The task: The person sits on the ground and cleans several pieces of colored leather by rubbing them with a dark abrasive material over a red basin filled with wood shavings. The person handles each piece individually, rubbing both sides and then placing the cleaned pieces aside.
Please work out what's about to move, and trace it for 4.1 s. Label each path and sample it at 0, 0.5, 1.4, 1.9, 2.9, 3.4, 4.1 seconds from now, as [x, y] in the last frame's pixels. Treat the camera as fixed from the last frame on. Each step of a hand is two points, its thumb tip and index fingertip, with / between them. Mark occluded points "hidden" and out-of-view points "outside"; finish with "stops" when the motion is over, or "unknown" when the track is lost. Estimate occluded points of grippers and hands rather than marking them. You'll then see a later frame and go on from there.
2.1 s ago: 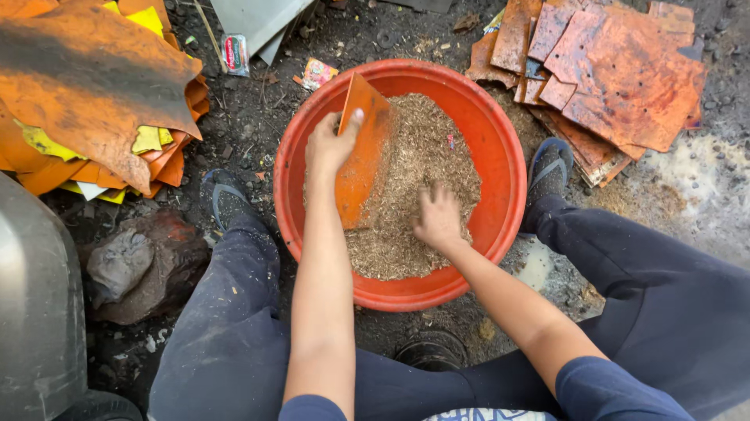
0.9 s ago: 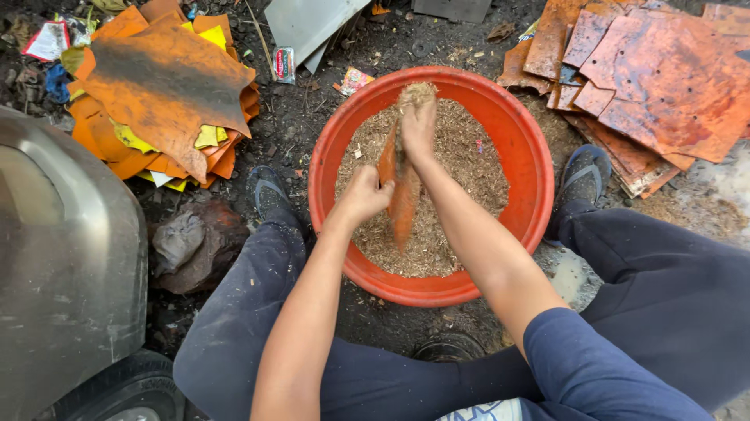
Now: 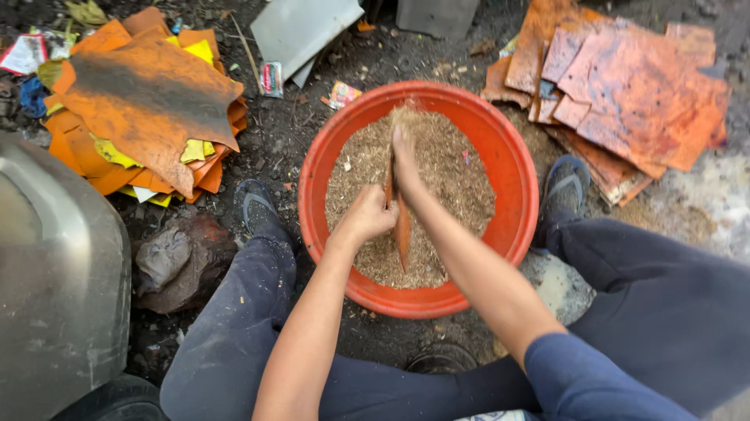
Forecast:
orange rectangular leather piece: [398, 199] [395, 201] [396, 187] [376, 180] [367, 177] [355, 174] [363, 170]
left hand: [394, 202]/[384, 202] [390, 207]/[379, 204] [389, 207]/[378, 205] [364, 191]/[361, 192] [360, 169]/[357, 177] [349, 173]/[349, 174] [353, 172]/[351, 185]
right hand: [397, 135]/[401, 125] [388, 148]/[392, 130] [386, 159]/[396, 139] [423, 241]/[449, 214] [393, 199]/[387, 205] [385, 205]/[400, 196] [388, 213]/[398, 211]

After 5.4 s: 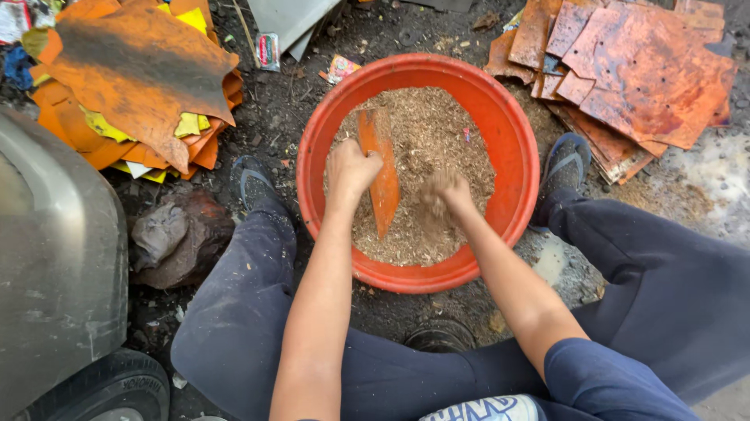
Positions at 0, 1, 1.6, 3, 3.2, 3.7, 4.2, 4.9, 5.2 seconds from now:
orange rectangular leather piece: [379, 170] [396, 200] [389, 192] [397, 189] [395, 212] [398, 202] [406, 191] [386, 173] [403, 174]
left hand: [378, 156]/[364, 157] [390, 188]/[389, 182] [389, 195]/[385, 193] [403, 194]/[399, 176] [400, 199]/[394, 174] [404, 199]/[392, 174] [402, 193]/[403, 191] [368, 143]/[363, 146] [372, 176]/[369, 174]
right hand: [432, 189]/[435, 175] [389, 114]/[390, 124] [399, 128]/[407, 125] [418, 113]/[408, 119] [413, 111]/[405, 121] [420, 106]/[410, 128] [435, 104]/[426, 116] [443, 186]/[442, 169] [464, 144]/[458, 146]

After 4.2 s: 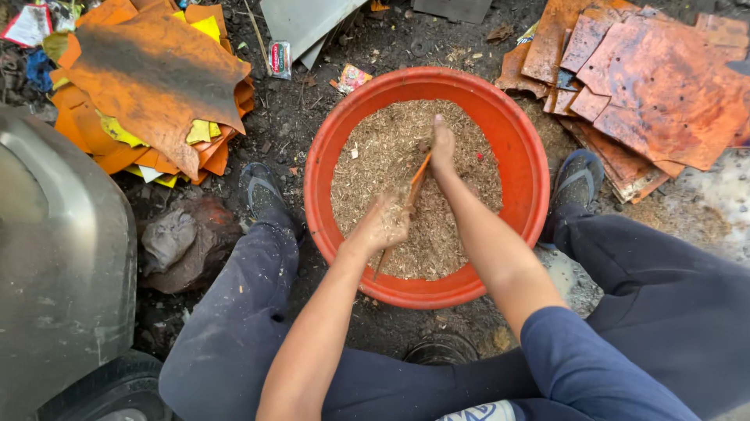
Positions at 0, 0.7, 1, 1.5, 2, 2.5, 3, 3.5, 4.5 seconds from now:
orange rectangular leather piece: [408, 203] [386, 191] [404, 190] [425, 217] [426, 220] [423, 216] [426, 205] [400, 189] [432, 199]
left hand: [404, 207]/[404, 204] [368, 160]/[362, 162] [372, 192]/[369, 190] [417, 221]/[419, 206] [416, 226]/[419, 216] [412, 227]/[416, 217] [415, 228]/[419, 214] [381, 202]/[380, 188] [422, 232]/[423, 229]
right hand: [439, 115]/[430, 126] [446, 198]/[446, 180] [467, 157]/[461, 159] [426, 169]/[436, 149] [422, 169]/[434, 149] [426, 163]/[436, 142] [432, 141]/[438, 126] [433, 221]/[445, 203] [466, 117]/[461, 110]

